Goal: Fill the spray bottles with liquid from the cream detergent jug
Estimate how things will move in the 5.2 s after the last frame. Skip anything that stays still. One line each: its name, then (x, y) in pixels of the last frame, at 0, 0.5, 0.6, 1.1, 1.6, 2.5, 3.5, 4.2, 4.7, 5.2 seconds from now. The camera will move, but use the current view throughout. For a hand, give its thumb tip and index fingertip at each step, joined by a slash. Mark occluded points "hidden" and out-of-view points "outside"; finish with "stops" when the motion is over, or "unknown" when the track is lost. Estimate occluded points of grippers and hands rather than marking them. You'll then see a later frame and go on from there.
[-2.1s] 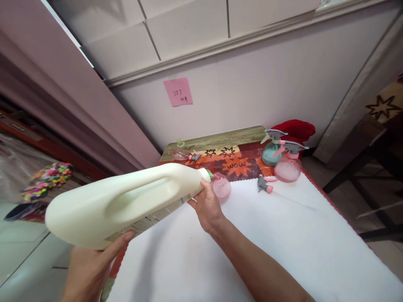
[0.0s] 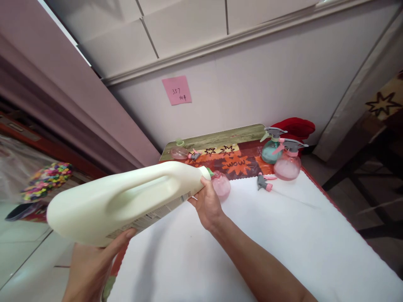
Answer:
cream detergent jug: (132, 201) (143, 204) (148, 205) (137, 202) (143, 201) stops
pink spray bottle: (220, 186) (220, 186) (220, 186) (220, 186) (220, 186) (211, 190) (197, 215) (194, 219) (200, 219) (203, 221)
grey and pink spray head: (264, 183) (264, 183) (264, 183) (264, 183) (264, 183) (270, 155) (252, 157) (215, 185) stops
right hand: (202, 177)/(192, 174) (182, 193)/(190, 173) (171, 203)/(183, 177) (128, 212)/(145, 181) (135, 214)/(149, 182) (278, 169)/(274, 161) (237, 169)/(234, 166) (201, 204)/(202, 194) (200, 206)/(199, 197) (201, 203)/(199, 196)

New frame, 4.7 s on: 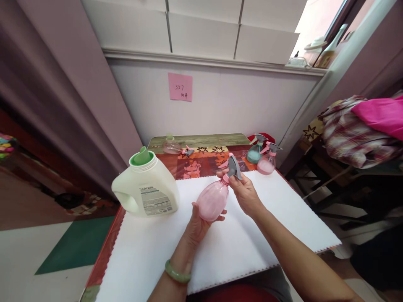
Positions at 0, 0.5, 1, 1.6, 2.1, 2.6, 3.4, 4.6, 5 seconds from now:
grey and pink spray head: (232, 167) (233, 167) (232, 169) (235, 170) (235, 170) (238, 173) (232, 168) (233, 169) (231, 172)
left hand: (193, 203)/(215, 193) (189, 200)/(221, 198) (201, 201)/(218, 197) (203, 207)/(199, 189) (220, 211)/(200, 188) (201, 197)/(221, 199) (220, 215)/(208, 193) (222, 214)/(201, 190) (198, 196)/(220, 208)
right hand: (230, 176)/(224, 173) (231, 174)/(222, 173) (231, 175)/(220, 177) (231, 176)/(225, 178) (231, 176)/(225, 178) (235, 182)/(226, 179) (233, 176)/(224, 176) (231, 177)/(224, 177) (228, 180)/(220, 179)

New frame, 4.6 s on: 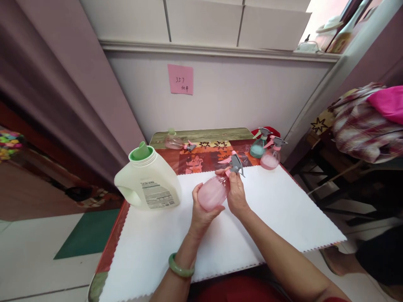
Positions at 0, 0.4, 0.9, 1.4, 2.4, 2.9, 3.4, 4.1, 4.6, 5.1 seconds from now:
pink spray bottle: (213, 192) (215, 194) (212, 193) (213, 192) (215, 190) (279, 167) (282, 174) stops
grey and pink spray head: (234, 164) (231, 166) (235, 167) (233, 170) (228, 168) (291, 151) (295, 157) stops
pink spray bottle: (174, 143) (174, 143) (174, 143) (174, 143) (174, 143) (174, 143) (174, 143) (174, 143) (172, 143) (202, 169)
grey and pink spray head: (190, 147) (190, 147) (190, 147) (190, 147) (190, 147) (190, 147) (190, 147) (190, 147) (187, 147) (228, 158)
left hand: (223, 209)/(202, 185) (199, 191)/(221, 202) (218, 207)/(201, 182) (213, 200)/(203, 188) (208, 194)/(214, 181) (216, 195)/(213, 192) (217, 197)/(214, 194) (218, 197)/(218, 192) (221, 202)/(221, 195) (210, 185)/(188, 176)
right hand: (232, 172)/(225, 172) (229, 174)/(220, 174) (231, 174)/(224, 172) (227, 171)/(221, 173) (209, 197)/(217, 182) (272, 169)/(286, 163) (280, 177)/(300, 172) (197, 153)/(199, 148) (184, 148)/(185, 146) (223, 165)/(224, 164)

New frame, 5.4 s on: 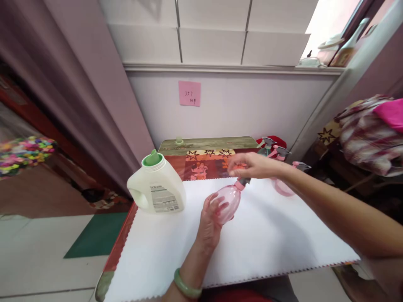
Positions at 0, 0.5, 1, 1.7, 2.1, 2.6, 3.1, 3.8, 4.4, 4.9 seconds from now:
pink spray bottle: (225, 203) (229, 211) (236, 214) (234, 210) (245, 253) (212, 198) (222, 179) (222, 181) (228, 179) (228, 179)
grey and pink spray head: (244, 177) (251, 182) (257, 180) (257, 178) (265, 170) (247, 185) (253, 183) stops
left hand: (215, 198)/(215, 193) (220, 208)/(215, 199) (239, 229)/(227, 201) (245, 229)/(227, 200) (244, 248)/(249, 229) (219, 201)/(206, 189) (230, 186)/(217, 172) (176, 221)/(165, 212) (140, 212)/(117, 209) (144, 188)/(142, 190)
right hand: (235, 172)/(235, 166) (239, 184)/(236, 186) (248, 176)/(251, 196) (247, 170)/(247, 188) (262, 169)/(267, 187) (252, 192)/(252, 192) (257, 188)/(256, 182) (219, 186)/(239, 169) (223, 187)/(243, 169) (200, 208)/(210, 183)

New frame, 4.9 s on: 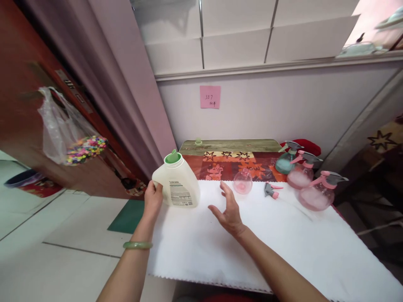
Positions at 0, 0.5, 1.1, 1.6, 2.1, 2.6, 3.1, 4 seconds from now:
cream detergent jug: (177, 183) (202, 181) (204, 180) (197, 180) (199, 174) (201, 169) (199, 166) (199, 162)
left hand: (165, 181)/(164, 182) (183, 174)/(183, 168) (189, 200)/(183, 188) (185, 201)/(174, 188) (187, 194)/(175, 179) (188, 188)/(177, 173) (185, 183)/(174, 173) (187, 183)/(175, 170)
right hand: (211, 206)/(221, 184) (203, 198)/(209, 183) (214, 193)/(212, 179) (231, 179)/(224, 175) (234, 176)/(228, 173) (234, 174)/(229, 171) stops

